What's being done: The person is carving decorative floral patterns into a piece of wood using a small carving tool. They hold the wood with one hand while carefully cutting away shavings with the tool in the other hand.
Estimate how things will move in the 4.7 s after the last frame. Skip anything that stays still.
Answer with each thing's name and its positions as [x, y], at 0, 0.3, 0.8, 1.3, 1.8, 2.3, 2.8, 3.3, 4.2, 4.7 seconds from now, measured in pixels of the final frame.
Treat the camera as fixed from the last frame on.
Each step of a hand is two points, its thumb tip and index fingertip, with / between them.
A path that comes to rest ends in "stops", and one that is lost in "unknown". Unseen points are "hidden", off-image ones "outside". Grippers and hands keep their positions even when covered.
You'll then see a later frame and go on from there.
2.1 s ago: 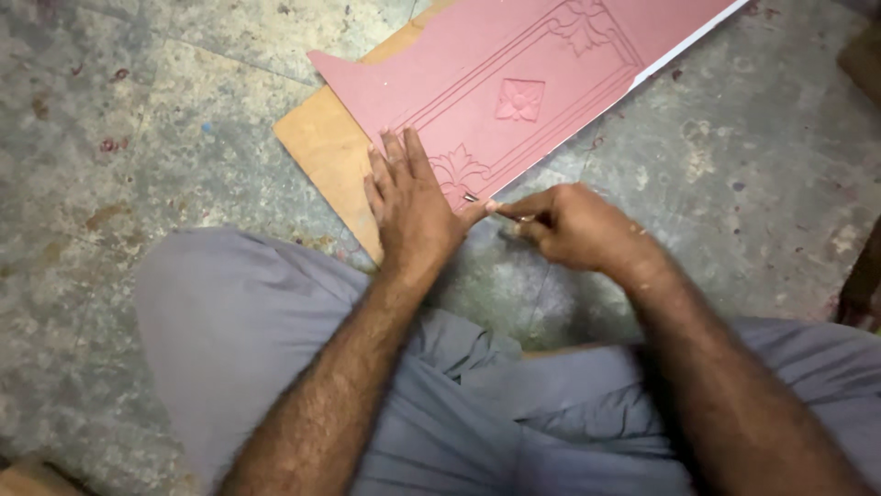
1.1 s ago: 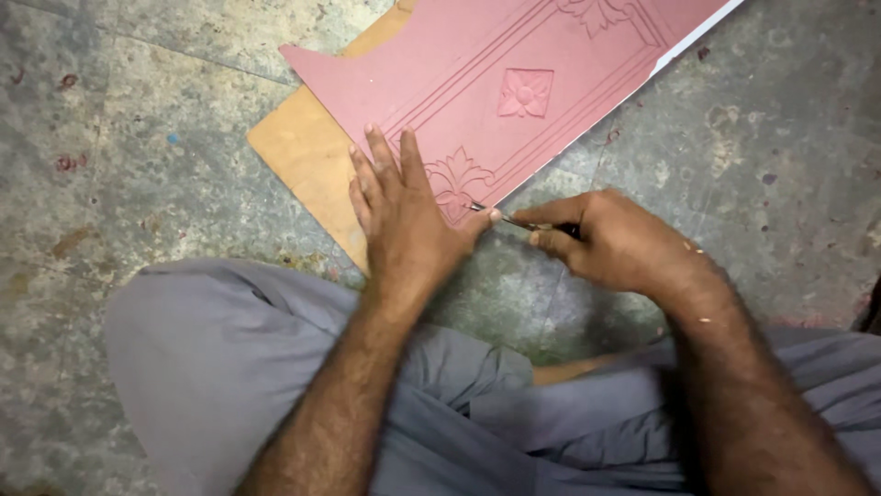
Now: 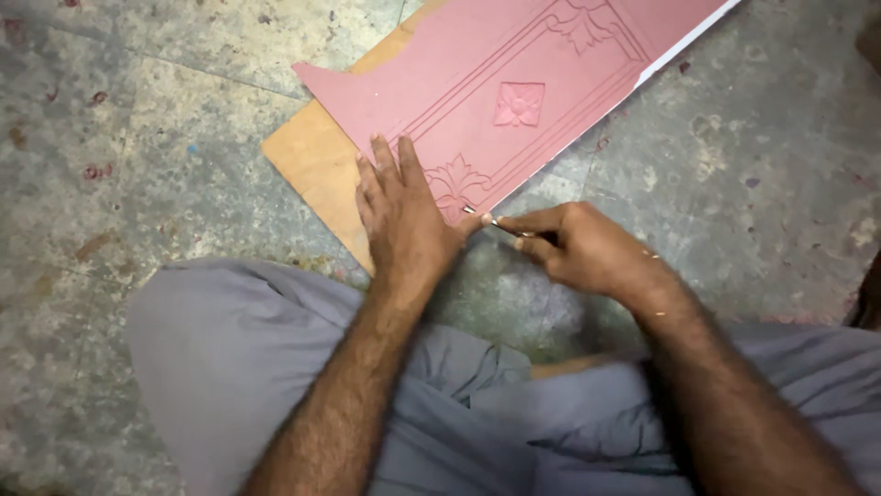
small carving chisel with black handle: [515, 231] [503, 243] [513, 227] [509, 229] [506, 225] [492, 239] [508, 246] [508, 229] [485, 234] [487, 239]
left hand: [482, 219]/[398, 137] [476, 224]/[398, 136] [465, 232]/[399, 136] [487, 216]/[399, 134] [485, 213]/[399, 134] [473, 219]/[401, 133] [453, 196]/[395, 129] [482, 212]/[487, 234] [466, 215]/[455, 230] [466, 214]/[451, 235]
right hand: [521, 250]/[499, 225] [505, 261]/[492, 233] [512, 241]/[513, 210] [514, 243]/[499, 219] [513, 242]/[499, 220] [490, 253]/[484, 224] [510, 259]/[505, 233] [507, 239]/[499, 221] [484, 251]/[477, 222] [482, 252]/[475, 223]

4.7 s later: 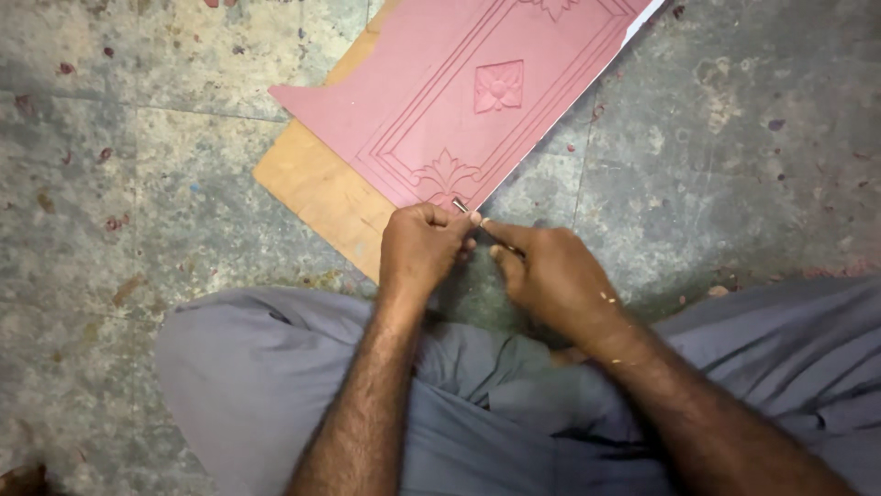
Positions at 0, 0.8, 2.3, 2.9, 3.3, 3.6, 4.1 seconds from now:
small carving chisel with black handle: [497, 238] [483, 240] [506, 228] [482, 230] [519, 223] [510, 235] [515, 225]
left hand: [475, 213]/[464, 236] [470, 208]/[461, 232] [477, 207]/[454, 234] [463, 203]/[449, 229] [448, 199]/[432, 213] [438, 185]/[429, 209] [483, 212]/[434, 217]
right hand: [493, 253]/[483, 223] [486, 253]/[480, 224] [507, 239]/[489, 213] [483, 246]/[473, 217] [514, 236]/[508, 204] [509, 248]/[500, 219] [511, 239]/[499, 216]

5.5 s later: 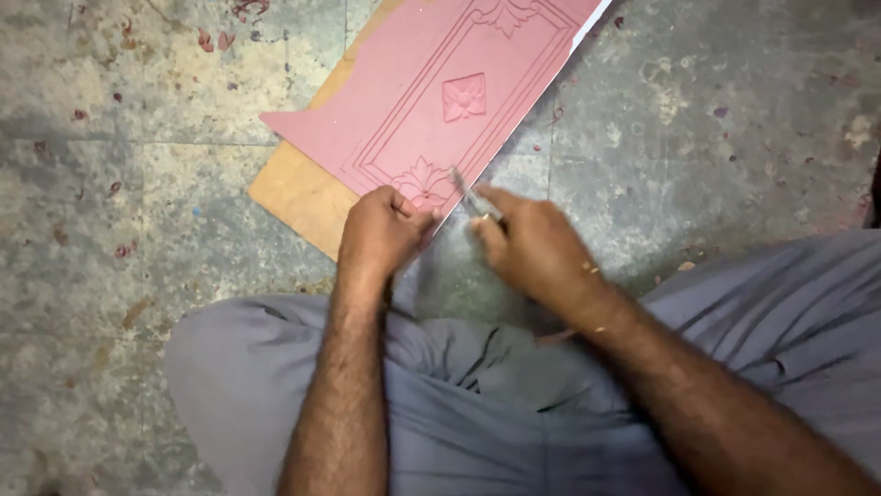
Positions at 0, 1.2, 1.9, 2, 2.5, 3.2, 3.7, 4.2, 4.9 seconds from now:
small carving chisel with black handle: [485, 212] [499, 233] [460, 245] [458, 243] [458, 240] [524, 187] [490, 188] [545, 153] [579, 135]
left hand: [437, 215]/[415, 223] [431, 255]/[416, 203] [448, 219]/[445, 231] [447, 219]/[444, 230] [445, 215]/[443, 226] [551, 294]/[559, 292] [91, 395]/[116, 370] [102, 349]/[117, 336] [413, 193]/[402, 177]
right hand: [478, 225]/[476, 190] [495, 244]/[496, 219] [460, 260]/[456, 228] [459, 257]/[455, 222] [459, 257]/[453, 224] [535, 170]/[521, 157] [480, 186]/[474, 161] [553, 137]/[548, 103] [573, 152]/[571, 103]

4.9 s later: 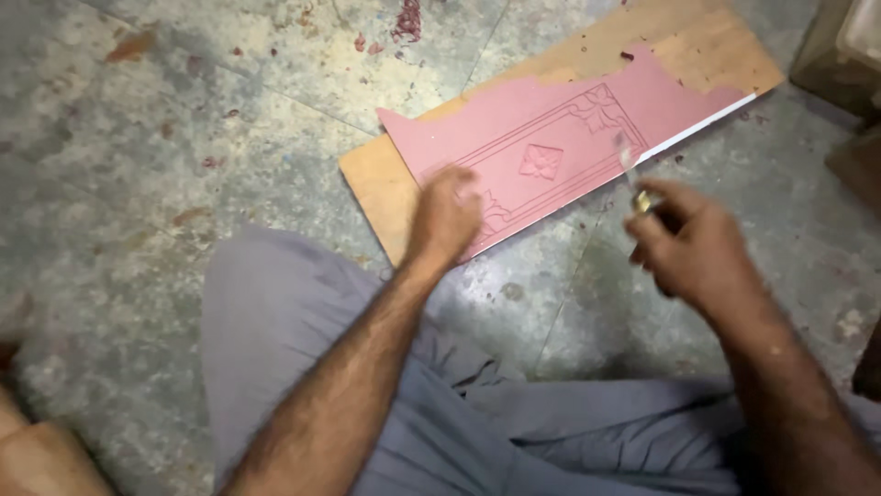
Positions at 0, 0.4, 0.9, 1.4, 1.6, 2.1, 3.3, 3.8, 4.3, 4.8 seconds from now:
small carving chisel with black handle: [643, 203] [563, 227] [553, 242] [558, 248] [555, 244] [546, 245] [538, 237] [559, 242] [547, 244] [542, 241]
left hand: [482, 194]/[478, 178] [487, 269]/[495, 219] [488, 234]/[488, 204] [531, 231]/[467, 156] [529, 232]/[466, 157] [522, 232]/[471, 155] [512, 228]/[470, 158] [496, 208]/[469, 159] [525, 236]/[469, 156] [520, 234]/[467, 156]
right hand: [635, 212]/[645, 178] [558, 241]/[558, 215] [551, 250]/[551, 231] [554, 256]/[547, 236] [553, 252]/[543, 235] [547, 257]/[536, 230] [544, 254]/[528, 230] [556, 252]/[548, 229] [550, 257]/[536, 233] [547, 255]/[532, 229]

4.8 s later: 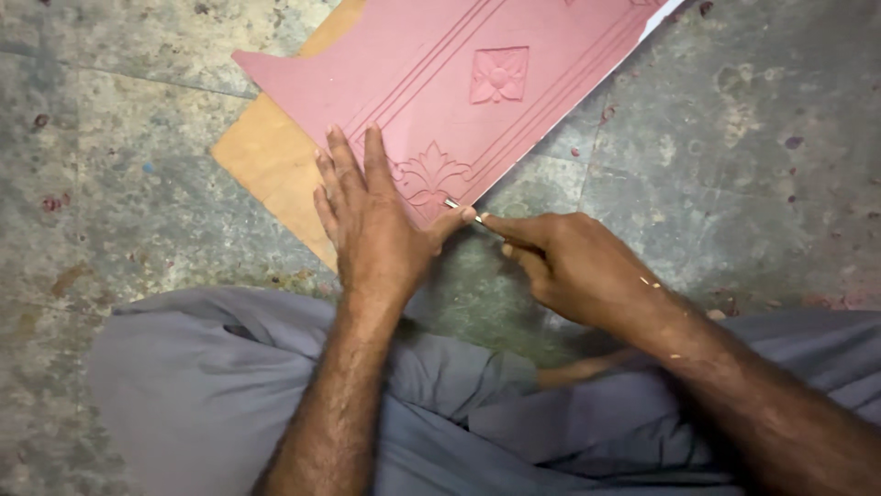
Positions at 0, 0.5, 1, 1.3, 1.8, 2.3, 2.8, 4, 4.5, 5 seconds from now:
left hand: [470, 218]/[364, 128] [460, 216]/[364, 127] [458, 214]/[363, 126] [463, 219]/[358, 126] [459, 216]/[363, 127] [453, 205]/[366, 128] [470, 218]/[366, 128] [459, 220]/[372, 128] [458, 221]/[373, 130] [409, 178]/[385, 170]
right hand: [510, 256]/[481, 218] [512, 248]/[480, 214] [502, 253]/[470, 218] [501, 258]/[482, 227] [501, 249]/[472, 216] [516, 255]/[492, 219] [507, 256]/[483, 220] [495, 260]/[471, 219] [486, 260]/[470, 221] [500, 257]/[487, 219]

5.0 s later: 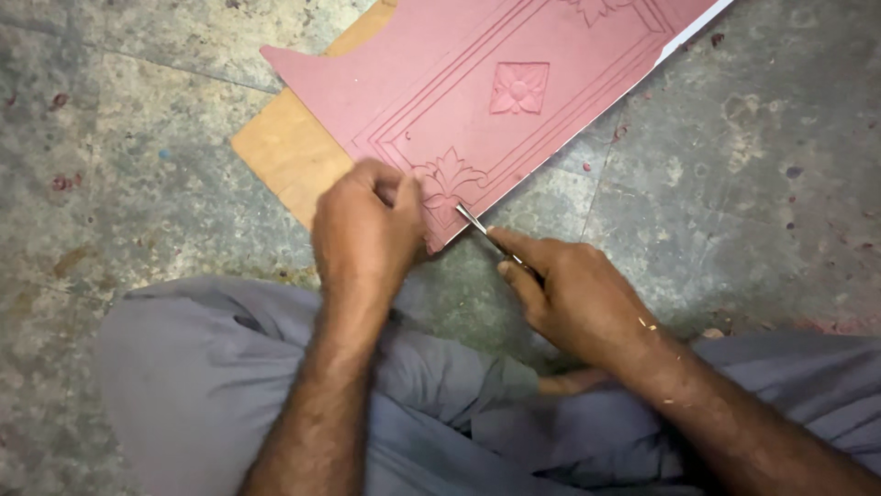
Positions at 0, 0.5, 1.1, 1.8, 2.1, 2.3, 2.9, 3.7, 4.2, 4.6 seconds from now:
small carving chisel with black handle: [502, 249] [505, 249] [496, 258] [493, 244] [516, 240] [507, 245] [506, 243] [495, 251] [481, 257] [509, 233]
left hand: [415, 185]/[391, 177] [481, 230]/[462, 245] [464, 230]/[454, 250] [464, 221]/[448, 242] [421, 186]/[398, 220] [449, 205]/[440, 235] [476, 224]/[455, 251] [465, 227]/[451, 251] [455, 225]/[446, 246] [441, 222]/[435, 216]
right hand: [504, 268]/[491, 230] [506, 266]/[493, 237] [492, 277]/[476, 234] [490, 263]/[475, 223] [518, 252]/[505, 214] [506, 263]/[491, 225] [504, 261]/[487, 228] [496, 267]/[477, 238] [483, 277]/[468, 238] [501, 251]/[490, 209]

